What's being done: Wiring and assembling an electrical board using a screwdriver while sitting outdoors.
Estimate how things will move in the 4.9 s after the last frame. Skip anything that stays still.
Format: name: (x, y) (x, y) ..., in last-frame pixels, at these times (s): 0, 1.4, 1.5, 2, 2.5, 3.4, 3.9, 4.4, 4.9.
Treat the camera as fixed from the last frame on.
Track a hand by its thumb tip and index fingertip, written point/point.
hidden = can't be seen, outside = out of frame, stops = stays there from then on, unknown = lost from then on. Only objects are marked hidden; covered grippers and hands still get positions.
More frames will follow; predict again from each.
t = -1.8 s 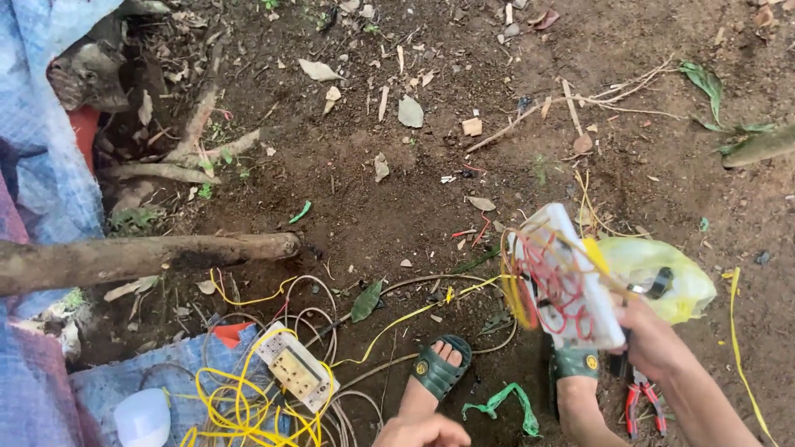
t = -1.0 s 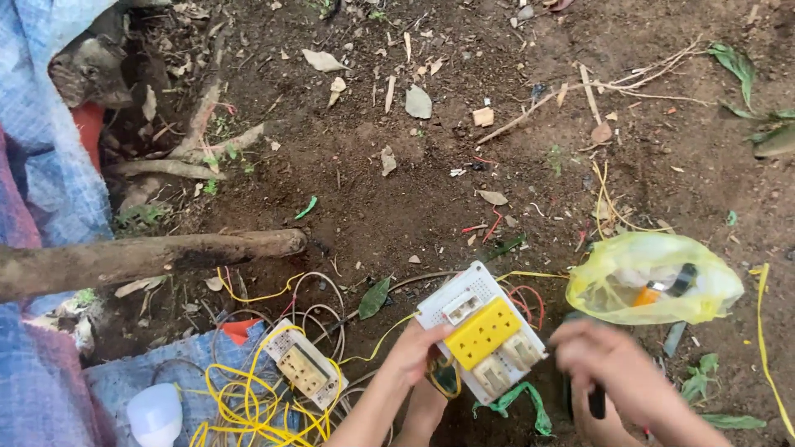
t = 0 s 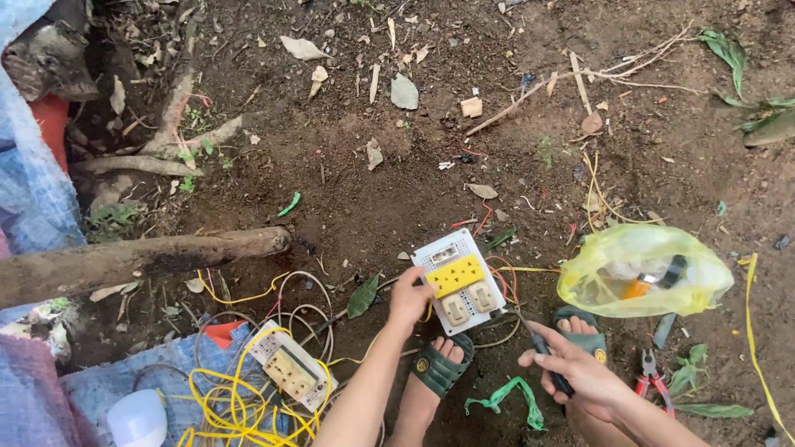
white electrical board with yellow socket: (457, 281) (484, 292) (486, 294) (495, 298) (494, 297) (493, 296) (490, 294) stops
black-handled screwdriver: (543, 349) (564, 337) (558, 338) (550, 323) (530, 312) (519, 302) (522, 298) (532, 305) (520, 305)
left hand: (432, 289)/(429, 270) (464, 339)/(451, 290) (464, 342)/(453, 293) (476, 350)/(466, 296) (474, 336)/(466, 295) (480, 339)/(472, 297) (474, 320)/(473, 292) (521, 308)/(537, 298) (513, 307)/(522, 314)
right hand: (534, 355)/(526, 324) (567, 345)/(563, 325) (559, 349)/(558, 328) (558, 338)/(553, 315) (536, 327)/(532, 308) (533, 313)/(540, 315) (516, 310)/(529, 292) (525, 317)/(543, 296) (520, 319)/(539, 316)

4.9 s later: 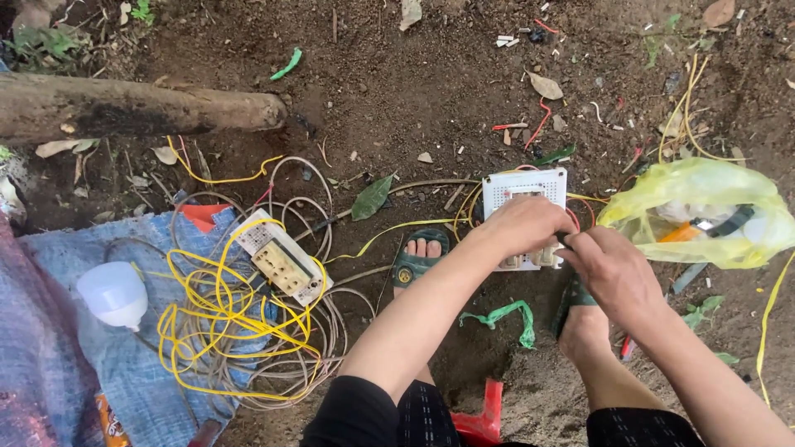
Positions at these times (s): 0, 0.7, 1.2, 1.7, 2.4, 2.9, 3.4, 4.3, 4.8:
white electrical board with yellow socket: (524, 220) (525, 219) (524, 218) (527, 218) (529, 216) (531, 219) (533, 218) (529, 198) (526, 195)
black-handled screwdriver: (563, 240) (571, 247) (561, 249) (565, 257) (562, 240) (560, 230) (559, 230) (571, 215) (549, 201)
left hand: (553, 241)/(563, 249) (549, 245)/(561, 241) (543, 245)/(569, 240) (559, 251)/(556, 246) (560, 255)/(563, 243) (527, 243)/(531, 234) (506, 266)/(520, 253) (517, 199)/(519, 196) (508, 208)/(515, 182)
right hand: (560, 255)/(582, 254) (558, 253)/(595, 267) (565, 260)/(579, 258) (547, 261)/(587, 266) (558, 268)/(582, 263) (575, 249)/(582, 259) (577, 241)/(590, 247) (564, 232)/(578, 229) (568, 219)/(575, 226)

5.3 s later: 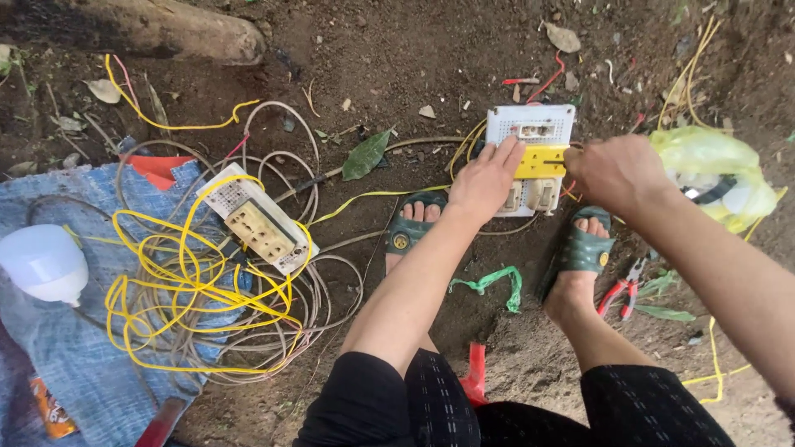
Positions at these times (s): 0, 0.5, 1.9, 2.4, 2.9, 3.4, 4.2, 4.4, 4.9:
white electrical board with yellow socket: (530, 160) (530, 158) (530, 158) (528, 159) (530, 158) (532, 154) (543, 152) (546, 150) (533, 152)
black-handled screwdriver: (563, 163) (567, 167) (560, 168) (556, 163) (565, 168) (572, 167) (586, 165) (565, 160) (543, 164)
left hand: (488, 174)/(519, 142) (490, 172)/(522, 140) (494, 183)/(520, 157) (493, 193)/(510, 175) (499, 194)/(509, 182) (546, 172)/(550, 159) (553, 169)/(582, 149) (560, 168)/(583, 154) (546, 163)/(546, 161)
right hand: (579, 171)/(597, 172) (573, 174)/(592, 194) (572, 178)/(581, 187) (581, 180)/(568, 152) (570, 165)/(586, 150) (572, 154)/(572, 148) (582, 160)/(602, 180) (577, 162)/(581, 177) (562, 161)/(569, 171)

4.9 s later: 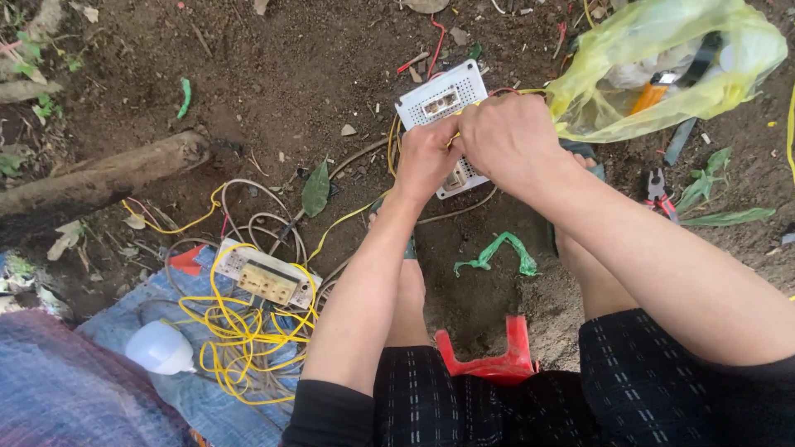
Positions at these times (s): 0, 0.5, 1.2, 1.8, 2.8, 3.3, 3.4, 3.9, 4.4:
left hand: (467, 132)/(466, 131) (472, 134)/(467, 122) (466, 132)/(487, 115) (465, 138)/(460, 147) (461, 145)/(472, 131) (473, 145)/(475, 134) (471, 145)/(475, 134) (466, 137)/(469, 132) (474, 145)/(474, 143)
right hand: (470, 128)/(490, 132) (479, 129)/(495, 137) (454, 129)/(491, 133) (473, 136)/(486, 138) (456, 154)/(473, 131) (459, 155)/(470, 146) (461, 153)/(471, 149) (458, 138)/(470, 138) (455, 149)/(467, 136)

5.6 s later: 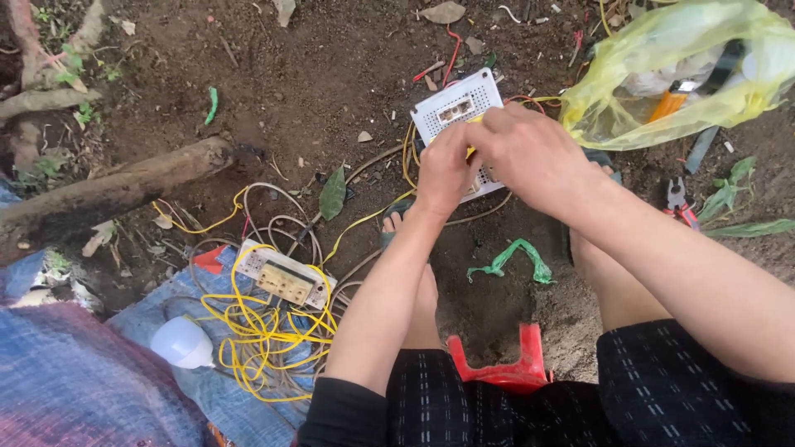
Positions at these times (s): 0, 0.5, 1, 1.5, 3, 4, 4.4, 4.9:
left hand: (482, 142)/(477, 146) (490, 146)/(487, 148) (472, 154)/(472, 150) (478, 154)/(486, 142) (482, 150)/(465, 151) (463, 155)/(462, 149) (470, 151)/(473, 146) (477, 149)/(480, 139)
right hand: (474, 153)/(484, 146) (468, 151)/(489, 142) (479, 149)/(475, 150) (470, 158)/(483, 148) (478, 151)/(476, 141) (467, 148)/(466, 148) (471, 144)/(474, 144) (469, 156)/(485, 143)

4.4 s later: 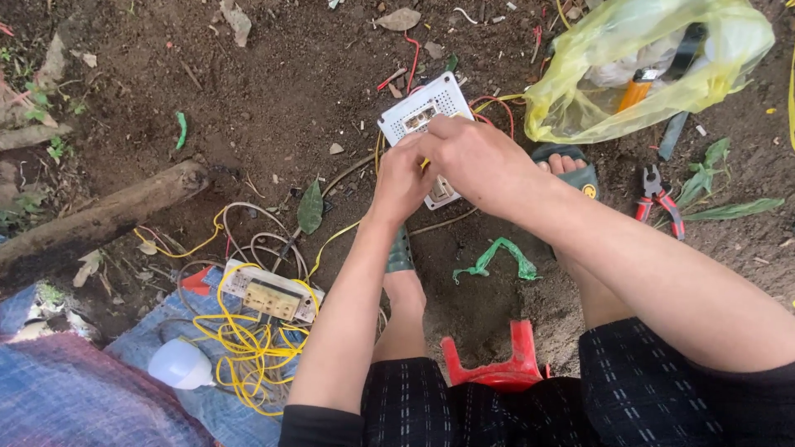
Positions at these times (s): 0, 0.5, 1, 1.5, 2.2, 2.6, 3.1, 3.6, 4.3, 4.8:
left hand: (440, 157)/(442, 152) (446, 156)/(447, 146) (442, 162)/(447, 148) (449, 156)/(456, 153) (442, 162)/(443, 155) (447, 154)/(442, 158) (445, 162)/(442, 147) (457, 155)/(436, 148) (444, 162)/(443, 141) (441, 152)/(439, 142)
right hand: (433, 154)/(437, 154) (433, 166)/(448, 152) (428, 153)/(431, 160) (432, 148)/(435, 158) (418, 164)/(433, 159) (425, 162)/(432, 162) (452, 162)/(444, 158) (454, 163)/(441, 154) (439, 166)/(439, 156) (437, 160)/(452, 141)

